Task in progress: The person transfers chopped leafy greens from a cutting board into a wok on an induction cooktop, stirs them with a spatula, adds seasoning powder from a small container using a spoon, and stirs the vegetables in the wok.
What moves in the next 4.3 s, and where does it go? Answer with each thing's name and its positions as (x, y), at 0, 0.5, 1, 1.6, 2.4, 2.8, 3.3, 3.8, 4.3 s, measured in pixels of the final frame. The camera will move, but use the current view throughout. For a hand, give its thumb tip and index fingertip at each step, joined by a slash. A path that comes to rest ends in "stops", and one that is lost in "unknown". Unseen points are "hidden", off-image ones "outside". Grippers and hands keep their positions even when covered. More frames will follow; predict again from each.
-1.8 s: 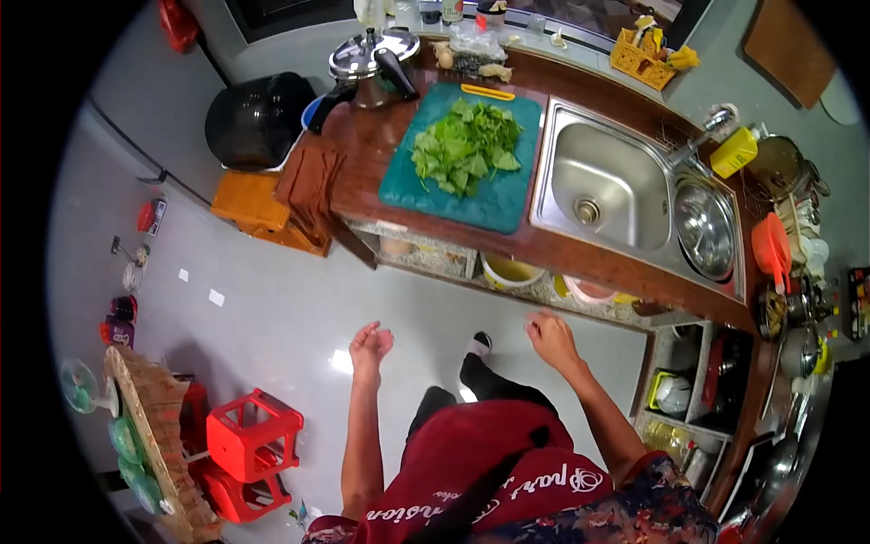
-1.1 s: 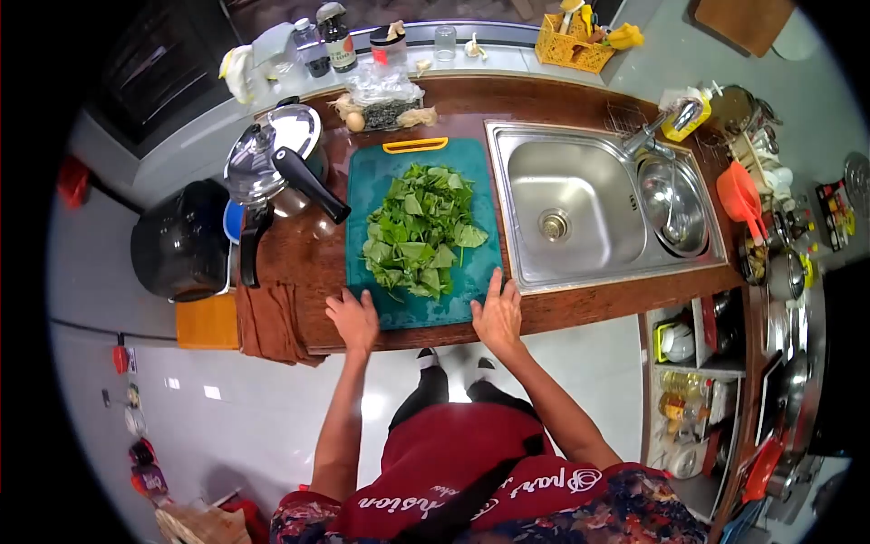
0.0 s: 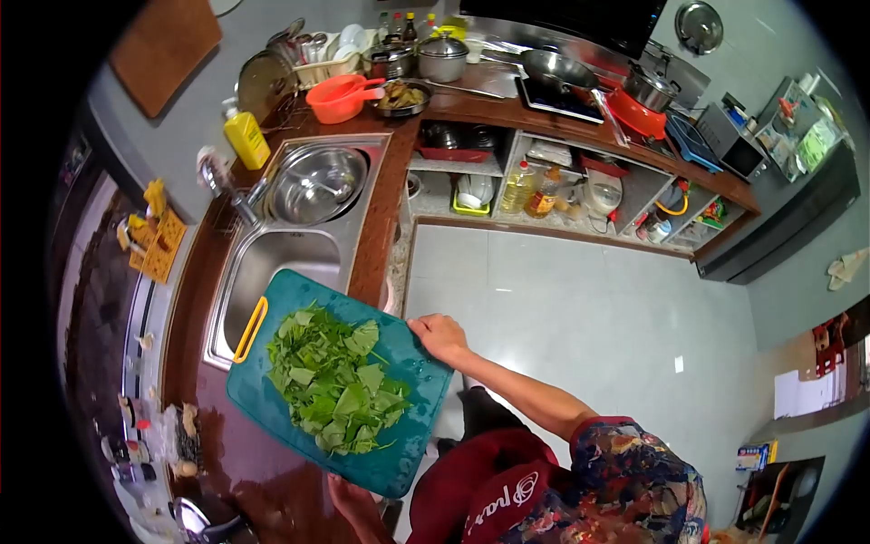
teal cutting board with yellow handle: (340, 382) (486, 227) (536, 107) (535, 63) (559, 41) (563, 32) (559, 24) (566, 23) (566, 23)
chopped leafy greens: (336, 379) (483, 225) (536, 102) (537, 56) (568, 30) (575, 39) (585, 57) (599, 39) (586, 60)
left hand: (335, 475)/(334, 459) (441, 294)/(445, 283) (491, 132)/(494, 127) (500, 70)/(503, 72) (548, 39)/(546, 37) (552, 25)/(549, 25) (554, 19)/(549, 17) (562, 31)/(562, 29) (563, 35)/(562, 32)
right hand: (410, 320)/(415, 332) (554, 215)/(553, 230) (597, 128)/(595, 137) (582, 63)/(589, 53) (561, 47)/(560, 37) (568, 62)/(567, 57) (571, 39)/(567, 33) (559, 10)/(554, 4) (563, 32)/(560, 37)

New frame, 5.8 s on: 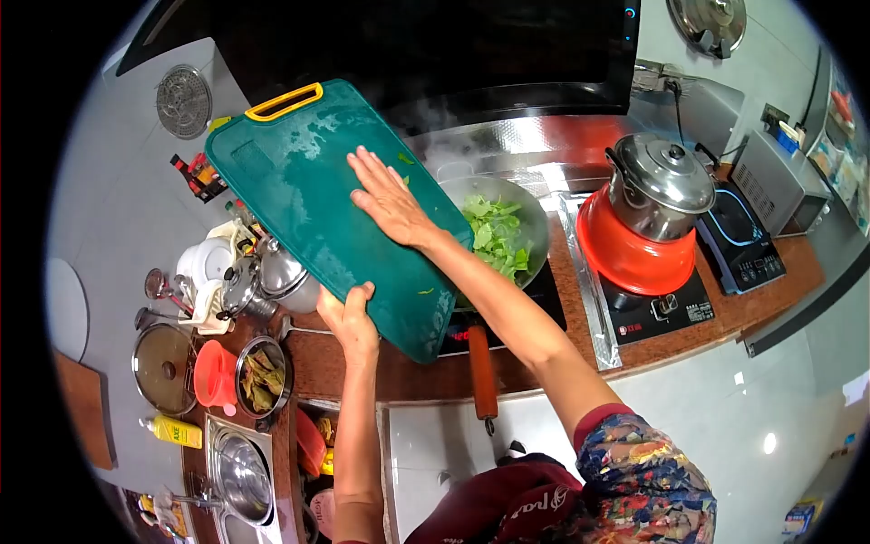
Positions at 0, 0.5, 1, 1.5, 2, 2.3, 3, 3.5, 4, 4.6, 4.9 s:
teal cutting board with yellow handle: (343, 211) (329, 208) (317, 214) (289, 246) (268, 373) (223, 530) outside outside outside hidden hidden
chopped leafy greens: (495, 237) (495, 237) (495, 237) (495, 237) (495, 237) (495, 237) (495, 237) (495, 237) (495, 237) (495, 237) (410, 270)
long metal spatula: (315, 330) (315, 330) (315, 330) (315, 330) (315, 330) (315, 330) (315, 330) (316, 329) (307, 335) (408, 286) (496, 246)
left hand: (363, 283)/(353, 265) (351, 273)/(339, 254) (341, 279)/(328, 261) (311, 309)/(297, 291) (250, 443)/(240, 421) outside outside outside (360, 509)/(365, 510) (368, 457)/(378, 459) (423, 389)/(450, 380)
right hand: (359, 195)/(360, 159) (387, 293)/(374, 251) (417, 230)/(418, 198) (463, 195)/(468, 195) (423, 229)/(420, 218) (297, 285)/(286, 275) (287, 463)/(285, 455) (351, 341)/(346, 325) (339, 347)/(344, 347) (494, 335)/(509, 311) (570, 222)/(572, 202)

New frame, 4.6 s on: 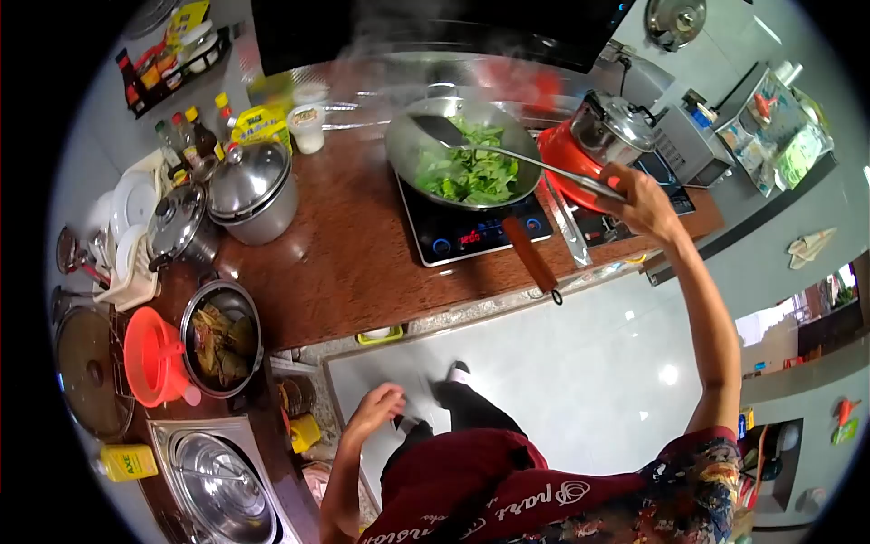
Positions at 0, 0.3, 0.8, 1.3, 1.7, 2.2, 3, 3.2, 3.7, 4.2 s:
chopped leafy greens: (469, 167) (463, 162) (456, 171) (457, 173) (452, 166) (447, 160) (444, 163) (439, 163) (464, 178) (464, 181)
long metal spatula: (523, 159) (578, 141) (557, 134) (538, 118) (551, 174) (544, 164) (554, 121) (526, 117) (550, 155) (577, 156)
left hand: (397, 393)/(403, 394) (495, 275)/(494, 272) (515, 235)/(521, 248) (506, 234)/(514, 246) (507, 233)/(515, 245) (506, 235)/(513, 246) (496, 236)/(507, 246) stops
right hand: (600, 199)/(602, 184) (628, 134)/(627, 123) (584, 120)/(575, 111) (583, 122)/(571, 114) (619, 208)/(588, 185) (581, 191)/(561, 165) (581, 131)/(574, 132) (553, 119)/(546, 120) (606, 170)/(580, 156) (636, 190)/(611, 169)

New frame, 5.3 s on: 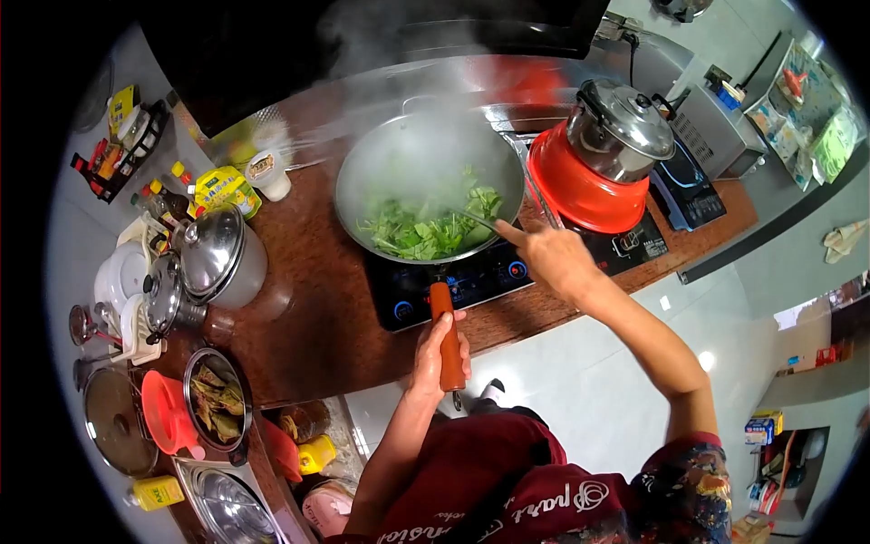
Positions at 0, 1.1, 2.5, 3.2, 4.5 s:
chopped leafy greens: (428, 218) (417, 209) (414, 201) stops
long metal spatula: (484, 223) (537, 220) (514, 197) (457, 198) (470, 150)
left hand: (445, 314)/(464, 316) (442, 313)/(461, 314) (439, 312)/(458, 314) (418, 312)/(440, 318) (430, 308)/(450, 315)
right hand: (538, 246)/(506, 219) (630, 260)/(596, 233) (615, 214)/(581, 188) (520, 153)/(513, 148) (548, 156)/(515, 144)

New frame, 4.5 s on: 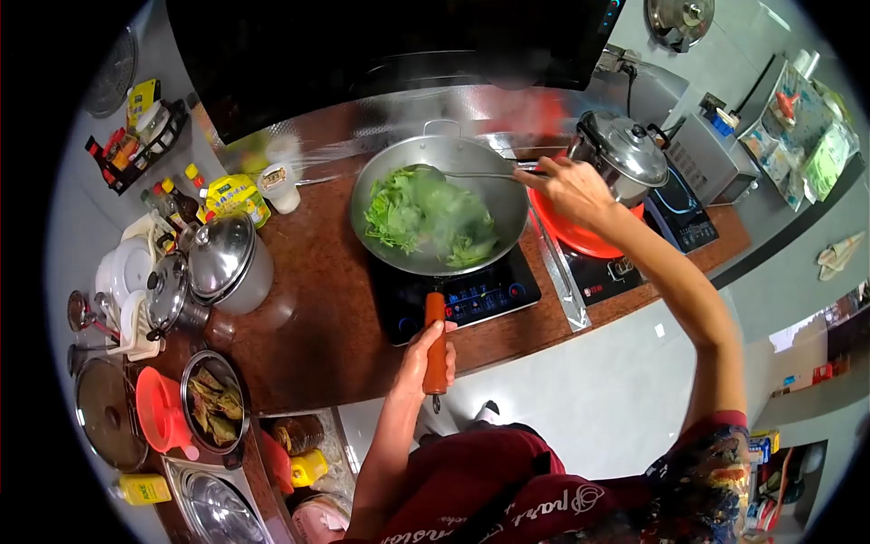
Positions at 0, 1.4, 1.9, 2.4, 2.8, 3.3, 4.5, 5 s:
chopped leafy greens: (428, 216) (440, 225) (436, 228) (420, 212) (425, 218) (424, 222) (433, 219) (449, 214)
long metal spatula: (478, 175) (522, 241) (522, 242) (493, 256) (492, 235) (510, 254) (512, 244) (504, 245)
right hand: (550, 183)/(520, 171) (615, 255)/(591, 235) (589, 264)/(576, 242) (559, 285)/(545, 256) (515, 245)/(511, 226) (580, 280)/(571, 262) (580, 273)/(570, 250) (528, 256)/(525, 251)

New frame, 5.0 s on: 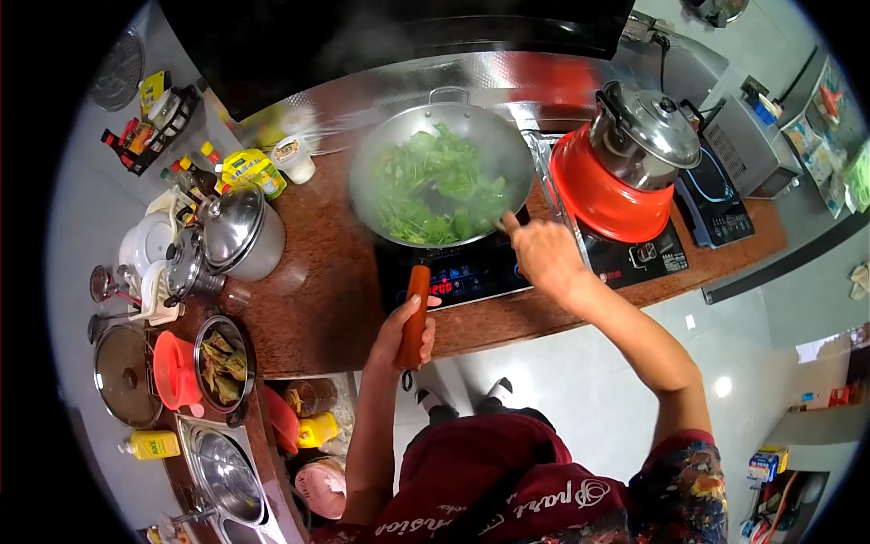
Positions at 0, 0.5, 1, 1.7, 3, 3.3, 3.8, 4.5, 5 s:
chopped leafy greens: (438, 186) (451, 185) (439, 186) (414, 190) (399, 182) (387, 186) (409, 204) (392, 180) (392, 177)
steel wok with red-brown handle: (442, 174) (453, 175) (454, 174) (433, 176) (411, 177) (415, 175) stops
long metal spatula: (498, 222) (549, 222) (513, 200) (526, 159) (472, 124) (436, 127) (538, 144) (479, 153) (445, 178)
left hand: (413, 294)/(437, 299) (413, 294)/(438, 300) (417, 292)/(440, 299) (400, 292)/(427, 302) (393, 291)/(418, 302) stops
right hand: (523, 235)/(521, 230) (616, 243)/(611, 226) (539, 215)/(539, 202) (598, 108)/(584, 112) (522, 107)/(519, 107) (502, 121)/(478, 111) (613, 130)/(592, 116) (535, 137)/(543, 143) (476, 162)/(489, 160)

